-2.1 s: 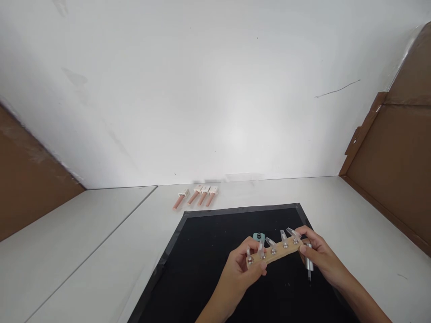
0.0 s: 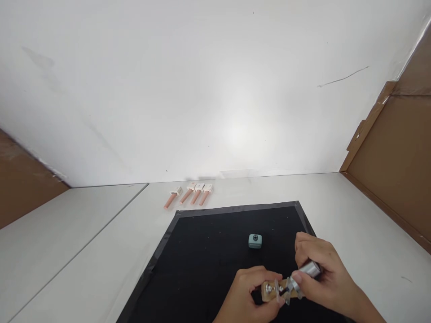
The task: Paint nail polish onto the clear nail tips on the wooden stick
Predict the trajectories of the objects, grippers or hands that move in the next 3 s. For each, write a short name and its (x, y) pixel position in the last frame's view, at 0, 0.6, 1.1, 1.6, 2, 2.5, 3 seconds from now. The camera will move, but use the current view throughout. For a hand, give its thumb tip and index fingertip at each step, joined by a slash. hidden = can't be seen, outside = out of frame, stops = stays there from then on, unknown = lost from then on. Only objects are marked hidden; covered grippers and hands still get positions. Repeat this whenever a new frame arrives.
silver nail polish brush cap: (304, 274) (318, 240) (296, 275) (292, 270) (294, 276) (290, 269) (295, 258)
left hand: (280, 298)/(284, 290) (277, 302)/(282, 284) (280, 299)/(286, 289) (281, 300)/(286, 292) (282, 299)/(287, 291) (283, 303)/(285, 300) (280, 301)/(285, 289)
right hand: (286, 265)/(312, 279) (318, 247)/(309, 239) (284, 282)/(287, 282) (282, 269)/(285, 272) (283, 284)/(286, 284) (279, 268)/(285, 271) (297, 259)/(288, 260)

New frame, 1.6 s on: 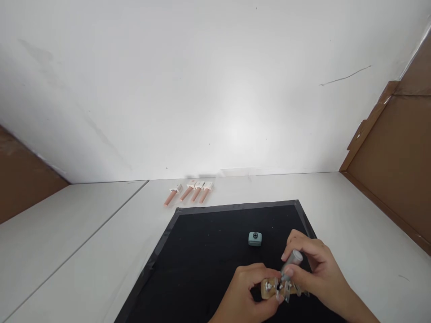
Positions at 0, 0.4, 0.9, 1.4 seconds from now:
silver nail polish brush cap: (290, 266) (292, 272) (288, 265) (293, 254)
right hand: (280, 266)/(284, 268) (281, 280)/(284, 280) (278, 264)/(283, 267) (296, 255)/(286, 257)

